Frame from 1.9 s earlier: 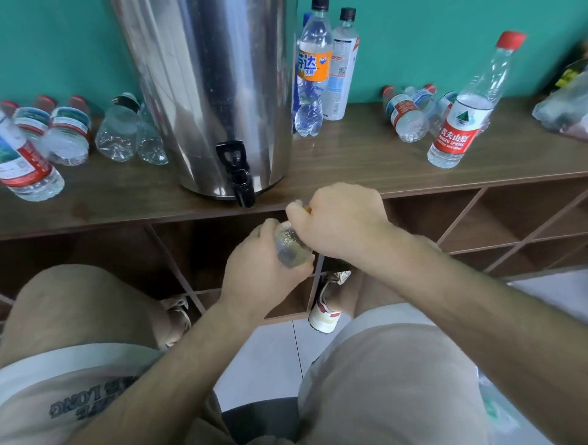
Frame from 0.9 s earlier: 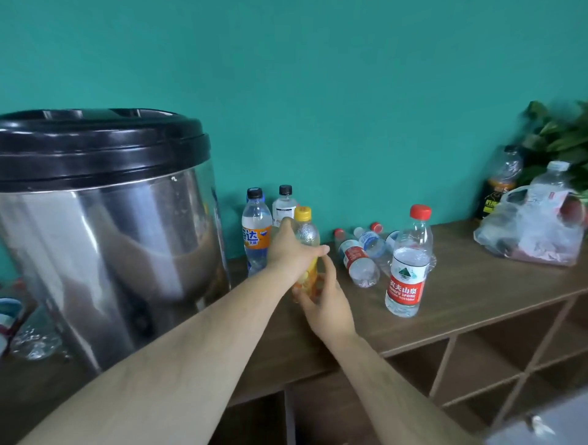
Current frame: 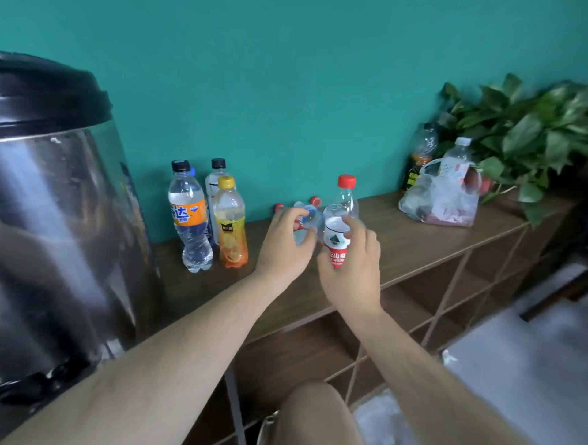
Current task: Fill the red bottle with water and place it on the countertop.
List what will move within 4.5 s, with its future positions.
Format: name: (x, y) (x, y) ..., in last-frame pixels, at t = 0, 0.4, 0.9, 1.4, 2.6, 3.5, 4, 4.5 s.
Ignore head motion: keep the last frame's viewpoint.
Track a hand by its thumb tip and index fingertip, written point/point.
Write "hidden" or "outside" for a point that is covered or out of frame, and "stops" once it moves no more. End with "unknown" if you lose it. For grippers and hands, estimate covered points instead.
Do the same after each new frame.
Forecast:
red-label water bottle: (341, 227) (340, 233) (233, 354) outside outside outside outside outside
red bottle cap: (346, 182) (346, 185) (240, 279) outside (123, 419) (153, 377) (167, 358) (167, 358)
black dispenser tap lever: (23, 390) (23, 390) (23, 390) (23, 390) (23, 390) (52, 369) (69, 402) (94, 390)
left hand: (311, 229)/(308, 214) (358, 227)/(333, 199) (260, 347)/(231, 298) outside outside outside/(125, 420) outside/(134, 407) outside/(130, 411)
right hand: (325, 252)/(345, 222) (346, 244)/(363, 212) (231, 391)/(266, 315) (131, 394)/outside (138, 423)/(112, 414) (10, 421)/(13, 355) outside/(38, 410) outside/(99, 428)

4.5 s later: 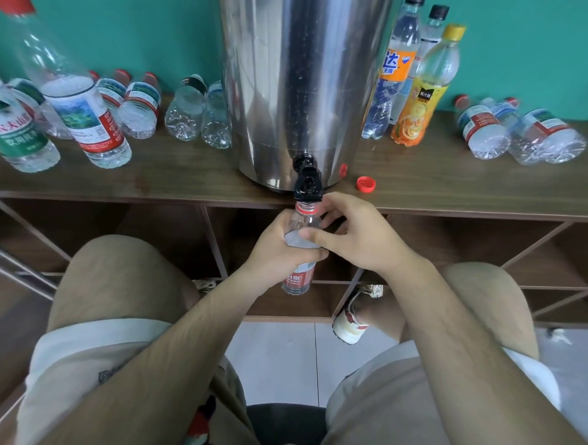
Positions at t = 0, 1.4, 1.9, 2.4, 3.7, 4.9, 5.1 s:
red-label water bottle: (301, 248) (301, 255) (301, 256) (302, 256) (300, 260) stops
left hand: (326, 254)/(314, 218) (323, 264)/(308, 230) (323, 263)/(308, 230) (323, 263)/(307, 230) (322, 267)/(306, 235) stops
right hand: (302, 234)/(309, 213) (299, 228)/(301, 233) (298, 229)/(300, 232) stops

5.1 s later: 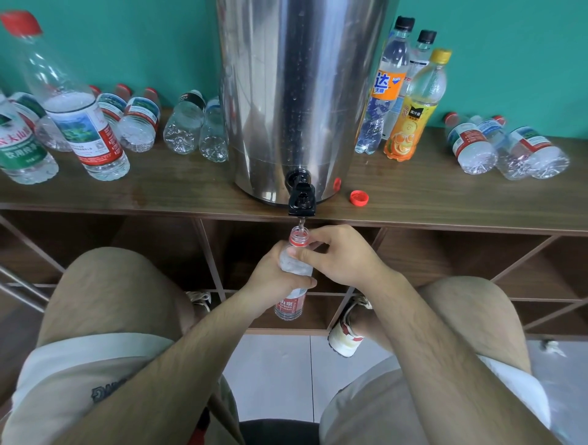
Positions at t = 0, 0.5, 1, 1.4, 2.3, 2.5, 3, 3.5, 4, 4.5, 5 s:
red-label water bottle: (294, 273) (294, 272) (294, 267) (296, 266) (296, 265) (296, 264) (294, 264) (295, 264) (297, 272) (307, 300) (312, 302)
red bottle cap: (359, 198) (359, 198) (359, 198) hidden hidden hidden hidden (344, 199) (323, 233) (327, 266) (342, 249)
black dispenser tap lever: (302, 201) (302, 201) (302, 201) (303, 202) (306, 190) (305, 180) (303, 165) stops
left hand: (316, 279)/(301, 250) (313, 274)/(299, 256) (314, 276)/(301, 244) (319, 274)/(301, 243) (319, 272)/(301, 243) (318, 272)/(301, 243) (317, 272)/(302, 242) (317, 272)/(302, 243) (320, 284)/(305, 249) (333, 316)/(324, 279) (344, 317)/(333, 276)
right hand: (292, 246)/(291, 242) (292, 245)/(292, 245) (312, 227)/(315, 207) (317, 210)/(303, 190) (329, 190)/(309, 181) (325, 177)/(308, 171) (354, 170)/(354, 162) (340, 206)/(357, 182) (316, 248)/(319, 221) (326, 269)/(316, 257) (317, 239)/(349, 269)

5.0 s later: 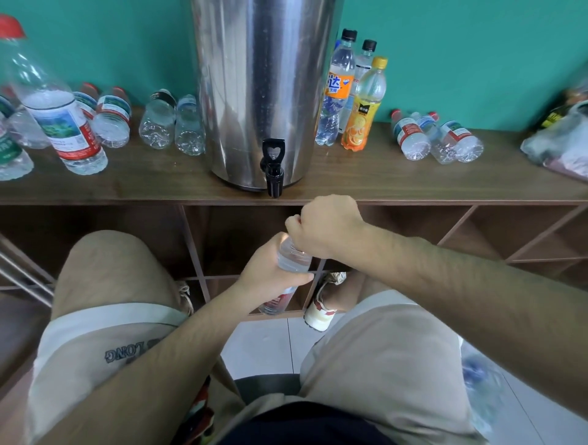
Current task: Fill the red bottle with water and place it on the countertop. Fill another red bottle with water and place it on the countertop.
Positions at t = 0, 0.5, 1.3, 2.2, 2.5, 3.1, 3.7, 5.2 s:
red-label water bottle: (287, 268) (305, 244) (345, 116) (341, 109) stops
red-label water bottle: (410, 136) (410, 136) (410, 136) (410, 132) (409, 142) (381, 186) (259, 245) (266, 242)
red bottle cap: (308, 216) (320, 197) (356, 70) (355, 55) stops
red bottle cap: (396, 114) (396, 114) (396, 114) (399, 112) (406, 121) (396, 129) (299, 222) (320, 180)
left hand: (314, 277)/(303, 245) (334, 250)/(311, 219) (367, 114)/(337, 84) (402, 139)/(411, 115) (399, 143)/(411, 123) (411, 184)/(395, 163) (274, 261)/(270, 229) (283, 254)/(274, 220)
right hand: (288, 213)/(315, 234) (304, 181)/(339, 206) (338, 148)/(361, 115) (404, 146)/(422, 121) (405, 150)/(424, 138) (404, 190)/(414, 188) (303, 195)/(307, 231) (314, 184)/(322, 180)

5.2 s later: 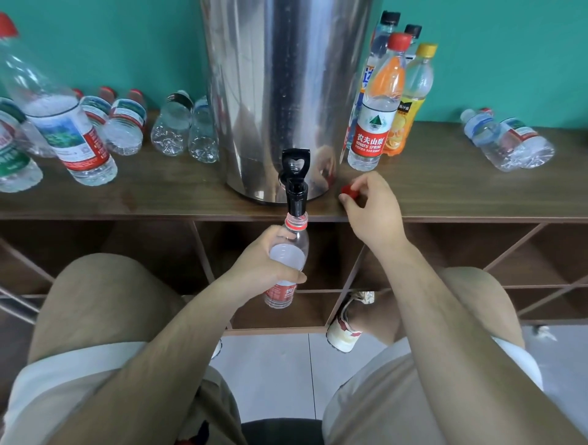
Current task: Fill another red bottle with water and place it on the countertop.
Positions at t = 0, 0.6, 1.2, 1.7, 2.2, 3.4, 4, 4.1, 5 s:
black dispenser tap lever: (295, 162) (295, 162) (290, 183) (295, 197) stops
left hand: (305, 280)/(296, 239) (306, 273)/(300, 231) (306, 274)/(300, 230) (303, 273)/(301, 227) (307, 278)/(303, 234) (305, 280)/(298, 239) stops
right hand: (343, 196)/(353, 192) (285, 177)/(292, 130) (312, 203)/(289, 182) (284, 230)/(286, 221) (285, 237)/(285, 231) (285, 240)/(283, 234) stops

